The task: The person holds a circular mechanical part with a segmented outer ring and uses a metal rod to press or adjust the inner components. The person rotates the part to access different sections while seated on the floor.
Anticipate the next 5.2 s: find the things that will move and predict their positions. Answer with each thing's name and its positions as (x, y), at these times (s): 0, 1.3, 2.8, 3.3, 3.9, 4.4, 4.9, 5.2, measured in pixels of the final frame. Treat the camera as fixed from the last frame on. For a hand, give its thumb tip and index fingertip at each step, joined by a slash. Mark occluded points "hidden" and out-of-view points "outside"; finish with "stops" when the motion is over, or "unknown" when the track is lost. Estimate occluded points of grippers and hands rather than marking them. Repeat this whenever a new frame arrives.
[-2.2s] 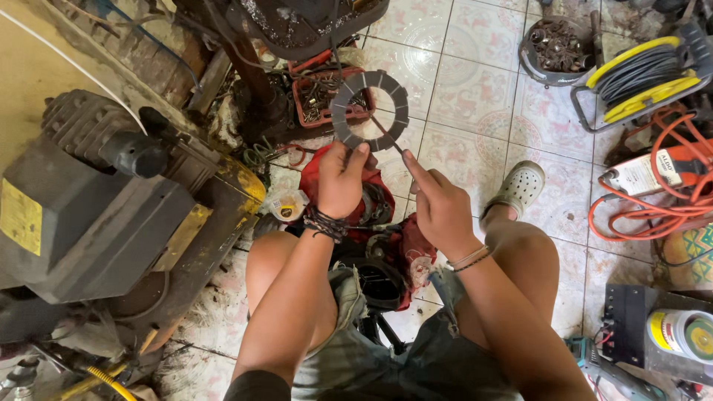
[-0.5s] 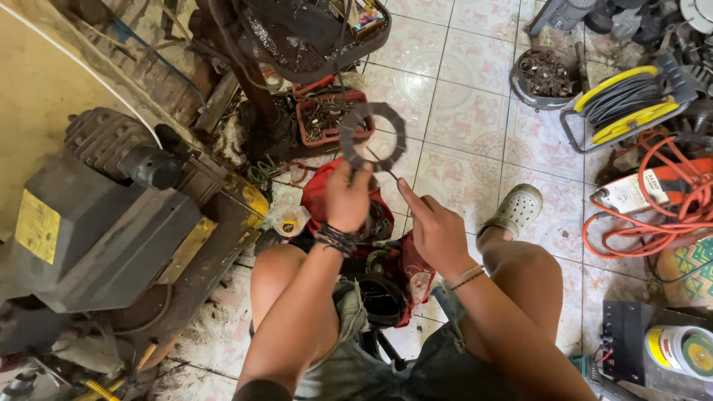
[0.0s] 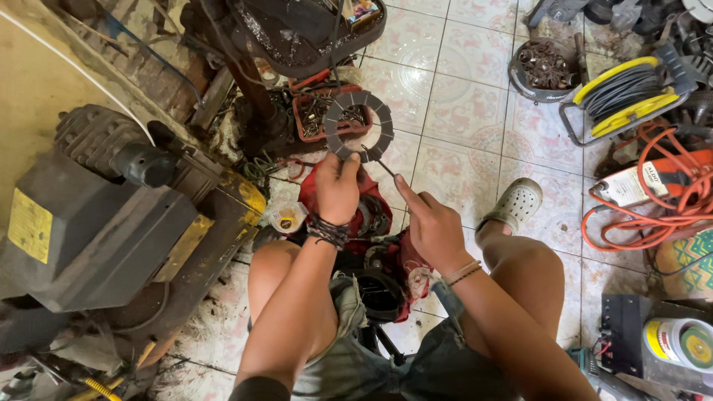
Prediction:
segmented clutch plate ring: (359, 127) (371, 131) (379, 137) (344, 123) (365, 123) (376, 128) (367, 128) (358, 125)
hacksaw blade: (401, 182) (396, 175) (396, 173) (395, 182) (417, 170) (405, 169) (404, 175) (403, 180)
left hand: (351, 158)/(358, 164) (369, 162)/(372, 163) (370, 167)/(373, 177) (345, 155)/(352, 162) (355, 155)/(362, 162) (366, 158)/(369, 164) (360, 158)/(367, 168) (352, 155)/(359, 164)
right hand: (417, 209)/(396, 180) (413, 202)/(392, 172) (412, 200)/(391, 169) (412, 206)/(387, 178) (428, 195)/(414, 168) (423, 195)/(401, 166) (423, 201)/(399, 171) (424, 204)/(398, 176)

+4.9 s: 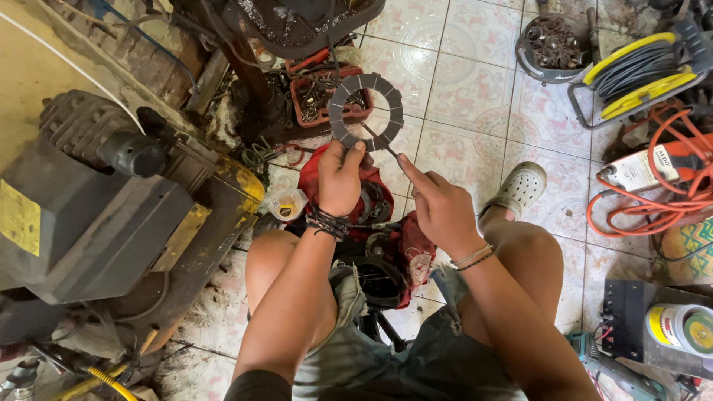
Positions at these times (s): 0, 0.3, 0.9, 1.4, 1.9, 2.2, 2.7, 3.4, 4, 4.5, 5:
segmented clutch plate ring: (365, 113) (356, 109) (380, 126) (353, 112) (322, 102) (331, 101) (334, 101) (351, 110) (320, 97) (365, 109) (372, 112)
hacksaw blade: (404, 163) (403, 167) (396, 162) (395, 169) (406, 178) (402, 174) (403, 173) (398, 170) (406, 169) (401, 156) (406, 155)
left hand: (358, 144)/(365, 155) (350, 142)/(357, 150) (370, 157)/(372, 167) (349, 145)/(354, 150) (321, 134)/(329, 145) (331, 135)/(340, 143) (330, 136)/(341, 143) (345, 141)/(352, 153) (322, 132)/(330, 139) (356, 145)/(358, 151) (364, 144)/(370, 150)
right hand: (425, 189)/(399, 158) (425, 193)/(398, 163) (411, 188)/(389, 156) (411, 195)/(387, 165) (423, 201)/(398, 175) (422, 197)/(394, 169) (426, 196)/(395, 170) (419, 192)/(391, 167) (423, 191)/(398, 163) (418, 181)/(394, 150) (421, 183)/(402, 149)

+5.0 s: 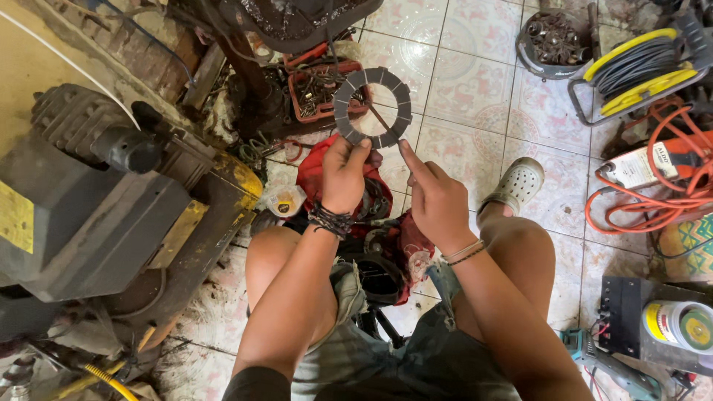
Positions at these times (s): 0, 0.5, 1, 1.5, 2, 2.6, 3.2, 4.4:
segmented clutch plate ring: (372, 108) (370, 107) (360, 104) (374, 116) (375, 118) (349, 108) (350, 111) (325, 92)
hacksaw blade: (407, 151) (398, 157) (400, 162) (397, 159) (394, 159) (394, 163) (390, 167) (410, 168)
left hand: (364, 141)/(370, 147) (359, 141)/(367, 148) (354, 137)/(361, 143) (370, 148)/(376, 157) (365, 150)/(370, 158) (346, 141)/(353, 150) (342, 143)/(351, 151) (322, 130)/(331, 136)
right hand: (422, 180)/(402, 145) (416, 183)/(391, 153) (420, 184)/(391, 156) (413, 184)/(390, 154) (408, 182)/(387, 151) (408, 186)/(386, 158) (405, 190)/(381, 162) (425, 189)/(401, 160)

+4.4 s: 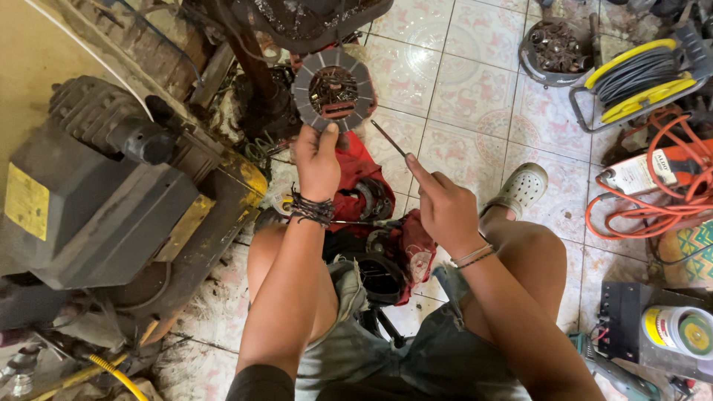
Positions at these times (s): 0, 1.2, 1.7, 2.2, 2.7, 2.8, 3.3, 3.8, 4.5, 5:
segmented clutch plate ring: (333, 91) (372, 112) (326, 91) (390, 112) (395, 129) (390, 127) (371, 117) (360, 112) (315, 101) (354, 108)
hacksaw blade: (414, 166) (404, 162) (415, 169) (441, 143) (450, 136) (467, 132) (432, 153) (413, 150) (420, 157) (440, 154)
left hand: (330, 129)/(338, 135) (365, 143)/(371, 148) (327, 125)/(339, 131) (391, 147)/(395, 149) (391, 153)/(393, 149) (378, 158)/(380, 154) (374, 145)/(378, 140) (366, 136)/(369, 130) (325, 130)/(328, 124) (356, 136)/(362, 129)
right hand: (429, 187)/(406, 158) (421, 186)/(396, 157) (435, 188)/(407, 164) (433, 151)/(454, 115) (444, 147)/(460, 109) (464, 145)/(479, 110) (435, 162)/(431, 131) (424, 175)/(406, 142) (433, 182)/(409, 150) (438, 166)/(443, 130)

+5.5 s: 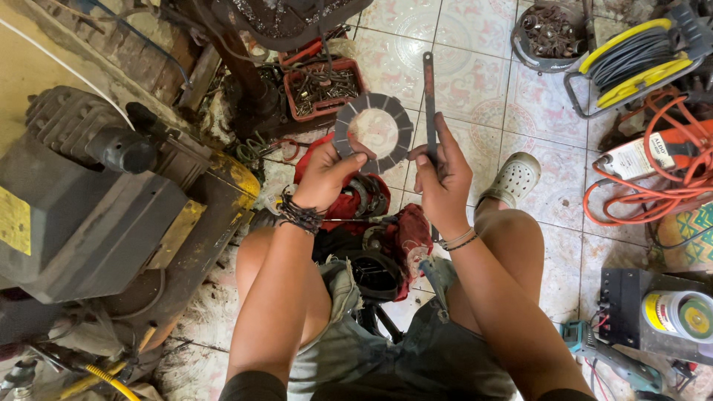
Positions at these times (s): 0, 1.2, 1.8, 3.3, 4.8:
segmented clutch plate ring: (373, 133) (397, 127) (370, 112) (321, 90) (319, 90)
hacksaw blade: (432, 146) (436, 154) (392, 154) (402, 169) (401, 169)
left hand: (356, 159)/(360, 156) (387, 159)/(389, 156) (360, 142)/(364, 150) (317, 129)/(324, 131) (316, 125)/(323, 130)
right hand: (424, 158)/(441, 119) (424, 159)/(453, 124) (403, 176)/(386, 146) (417, 191)/(392, 165) (418, 189)/(393, 166)

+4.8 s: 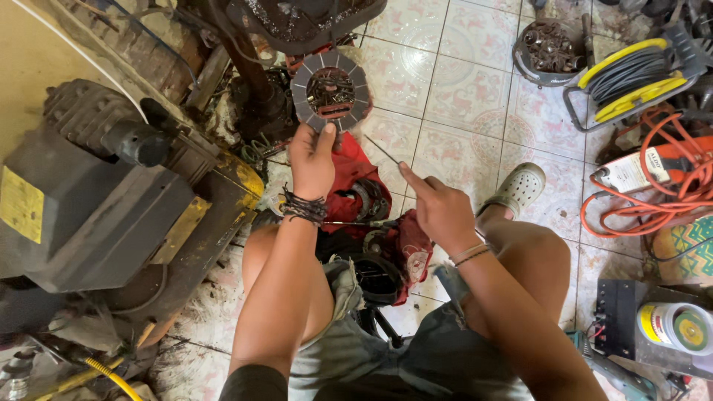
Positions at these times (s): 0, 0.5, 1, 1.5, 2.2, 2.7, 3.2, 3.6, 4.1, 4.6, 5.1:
segmented clutch plate ring: (330, 92) (386, 113) (416, 138) (420, 139) (391, 113) (364, 85) (361, 66) (372, 59) (365, 80) (364, 76) (363, 70)
hacksaw blade: (407, 172) (440, 163) (456, 159) (460, 159) (421, 150) (439, 109) (429, 94) (395, 95) stops
left hand: (325, 127)/(332, 131) (374, 142)/(377, 146) (400, 165)/(403, 169) (406, 170)/(405, 177) (383, 143)/(385, 148) (356, 117)/(358, 123) (357, 98)/(359, 103) (366, 90)/(369, 93) (361, 107)/(367, 107) (357, 99)/(364, 100) (358, 95)/(364, 97)
right hand: (423, 192)/(399, 169) (436, 165)/(451, 132) (447, 158)/(473, 133) (449, 159)/(478, 138) (424, 168)/(417, 141) (434, 126)/(445, 86) (428, 114)/(429, 70) (405, 109)/(389, 70) (402, 116)/(390, 79) stops

